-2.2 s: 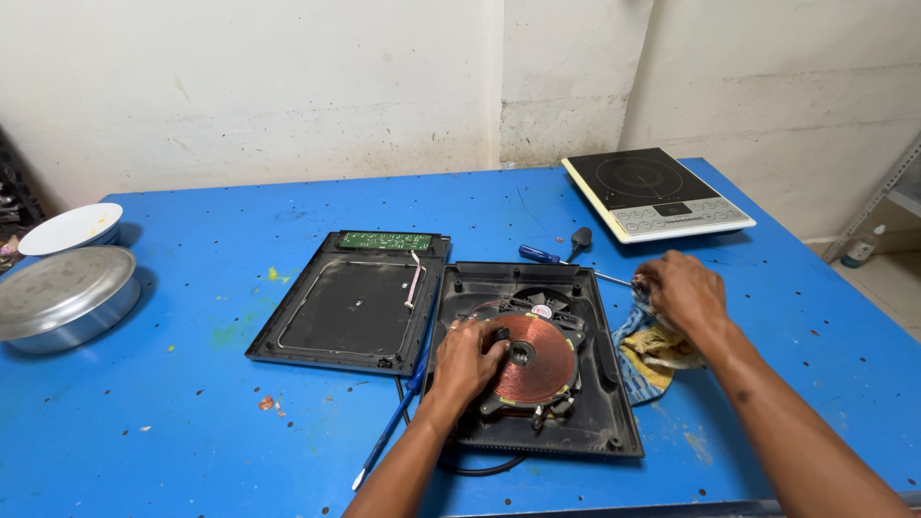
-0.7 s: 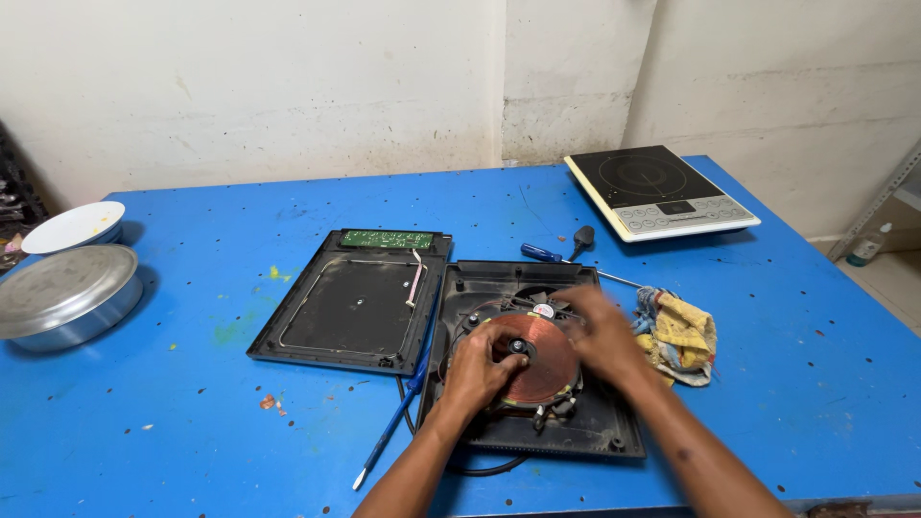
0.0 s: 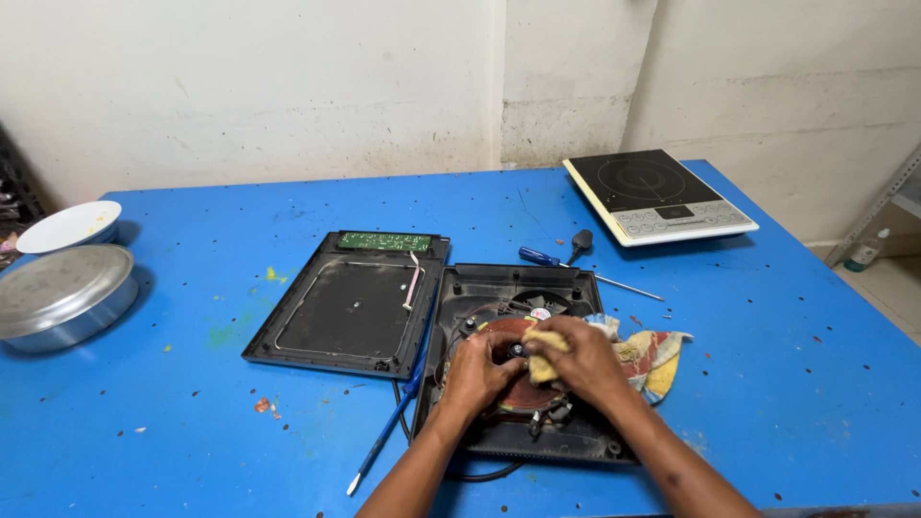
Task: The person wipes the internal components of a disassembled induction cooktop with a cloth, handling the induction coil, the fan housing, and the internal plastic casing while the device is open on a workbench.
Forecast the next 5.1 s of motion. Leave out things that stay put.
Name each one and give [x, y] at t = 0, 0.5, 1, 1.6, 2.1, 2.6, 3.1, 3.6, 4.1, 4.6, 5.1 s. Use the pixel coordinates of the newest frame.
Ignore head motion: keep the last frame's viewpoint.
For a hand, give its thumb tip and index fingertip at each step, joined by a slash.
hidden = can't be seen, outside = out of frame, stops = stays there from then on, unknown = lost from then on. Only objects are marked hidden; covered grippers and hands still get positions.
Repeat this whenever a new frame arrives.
right hand: [534, 342]/[535, 334] [535, 362]/[520, 348] [546, 352]/[539, 335] [552, 357]/[539, 347] [552, 357]/[538, 352] [545, 359]/[533, 353] [525, 352]/[525, 340] [535, 355]/[533, 342] [526, 349]/[529, 340] stops

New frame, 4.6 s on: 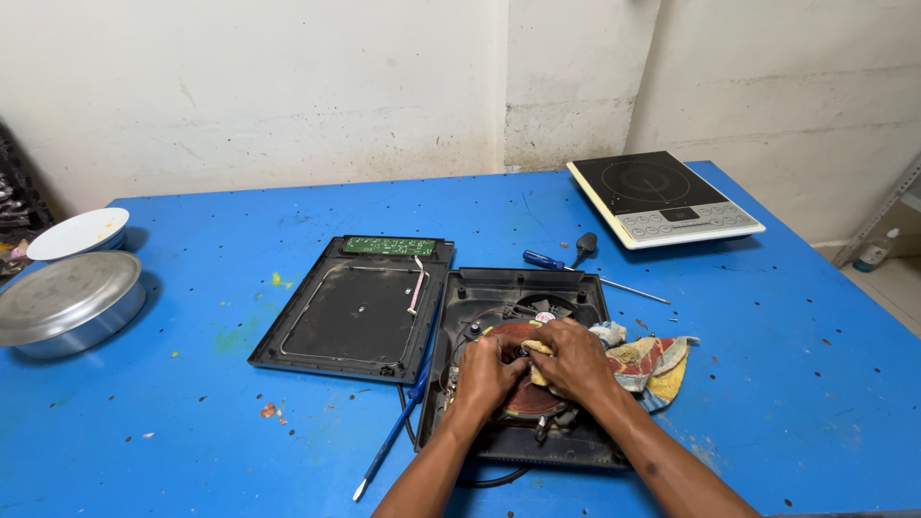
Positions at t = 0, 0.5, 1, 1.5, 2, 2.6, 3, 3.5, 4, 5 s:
yellow, blue and red patterned cloth: [648, 366] [648, 364] [646, 365] [644, 365] [647, 366] [646, 368] [663, 362] [675, 355] stops
left hand: [524, 363]/[521, 343] [525, 360]/[522, 340] [524, 362]/[521, 342] [522, 361]/[520, 341] [524, 361]/[523, 342] [521, 361]/[522, 343] [528, 362]/[523, 343] [525, 359]/[517, 339] [485, 353]/[481, 305] [477, 364]/[481, 334]
right hand: [529, 355]/[532, 343] [529, 354]/[532, 342] [529, 354]/[532, 340] [533, 358]/[534, 344] [533, 364]/[531, 346] [530, 365]/[530, 346] [571, 333]/[572, 322] [595, 332]/[583, 305] [534, 358]/[516, 338] [530, 356]/[517, 340]

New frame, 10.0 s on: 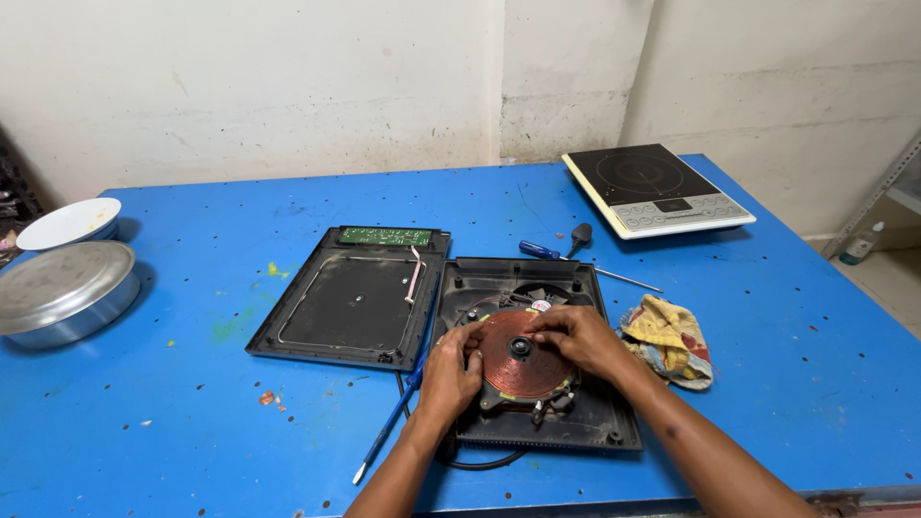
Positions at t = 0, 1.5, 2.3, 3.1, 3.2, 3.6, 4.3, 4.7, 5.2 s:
yellow, blue and red patterned cloth: [668, 342] [668, 342] [668, 342] [668, 342] [668, 342] [668, 342] [668, 342] [644, 347] [611, 312]
left hand: [476, 352]/[480, 323] [475, 351]/[478, 322] [476, 351]/[479, 322] [477, 350]/[479, 321] [477, 350]/[479, 322] [477, 351]/[479, 321] [477, 350]/[479, 321] [466, 346]/[473, 314] [456, 327]/[456, 297]
right hand: [537, 338]/[525, 329] [522, 351]/[526, 348] [517, 344]/[529, 328] [526, 334]/[520, 324] [526, 345]/[504, 328] [528, 334]/[515, 330] [524, 335]/[519, 328] [630, 312]/[647, 273] [615, 280]/[606, 259]

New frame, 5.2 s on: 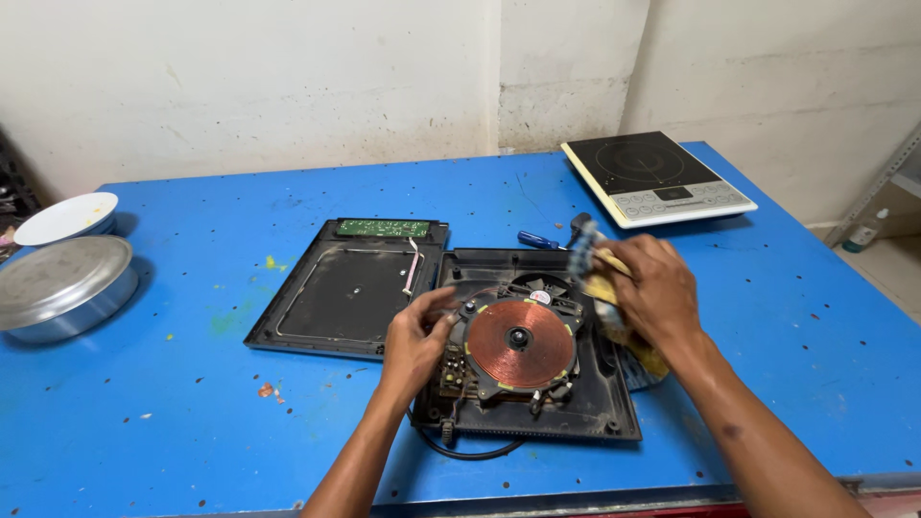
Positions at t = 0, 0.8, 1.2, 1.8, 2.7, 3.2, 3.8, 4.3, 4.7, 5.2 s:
yellow, blue and red patterned cloth: [606, 299] [469, 281] [495, 291] [458, 313] [500, 345] [470, 324] [642, 350] [647, 298] [533, 139] [541, 168]
black cooktop base with copper coil: [525, 344] [525, 344] [525, 344] [525, 344] [529, 344] [532, 345] [527, 347] [525, 295] [502, 248] [480, 282]
small black sensor cap: [518, 337] [518, 337] [518, 337] [518, 337] [518, 337] [518, 337] [518, 337] [520, 306] [508, 272] [503, 286]
left hand: [452, 316]/[451, 286] [396, 209]/[412, 235] [409, 289]/[410, 278] [414, 278]/[423, 296] [416, 403]/[419, 398] [422, 391]/[421, 372] [440, 329]/[431, 331] [427, 317]/[423, 318] [447, 323]/[449, 327] [491, 373]/[501, 385]
right hand: [611, 267]/[603, 246] [482, 284]/[482, 268] [495, 249]/[493, 243] [499, 290]/[490, 271] [436, 402]/[438, 381] [492, 289]/[487, 303] [597, 319]/[624, 327] [597, 239]/[613, 242] [536, 150]/[541, 139] [456, 191]/[447, 179]

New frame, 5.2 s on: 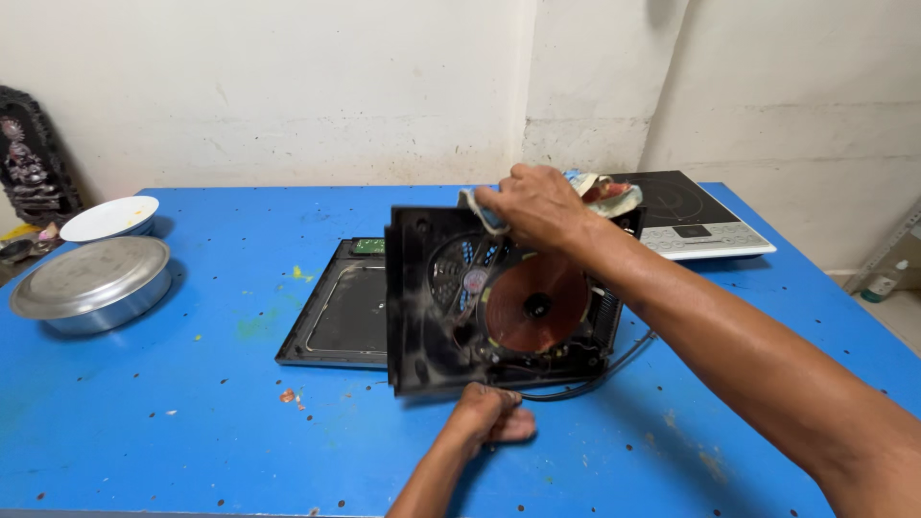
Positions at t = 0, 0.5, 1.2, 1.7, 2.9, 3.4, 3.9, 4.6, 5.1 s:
yellow, blue and red patterned cloth: [587, 196] [572, 211] [600, 263] [577, 404] [514, 432] [519, 435] [518, 422] [520, 401] [530, 412]
black cooktop base with copper coil: [511, 302] [508, 318] [507, 318] [488, 315] [468, 310] stops
small black sensor cap: [538, 305] [538, 315] [537, 315] [518, 300] [501, 288] [495, 288] stops
blue-handled screwdriver with steel shaft: hidden hidden hidden [610, 283] [588, 269] stops
left hand: [517, 392]/[527, 405] [422, 246]/[426, 205] [437, 241]/[438, 227] [411, 248]/[406, 235] [393, 264]/[381, 258] [384, 275]/[371, 273] [379, 279]/[372, 270] [379, 287]/[369, 279] [384, 284]/[372, 280]
right hand: [499, 213]/[491, 201] [499, 225]/[488, 209] [625, 309]/[637, 265] [530, 381]/[541, 376] [459, 420]/[488, 356] [492, 414]/[479, 359] [465, 394]/[479, 351] [461, 419]/[467, 362] [479, 416]/[473, 375]

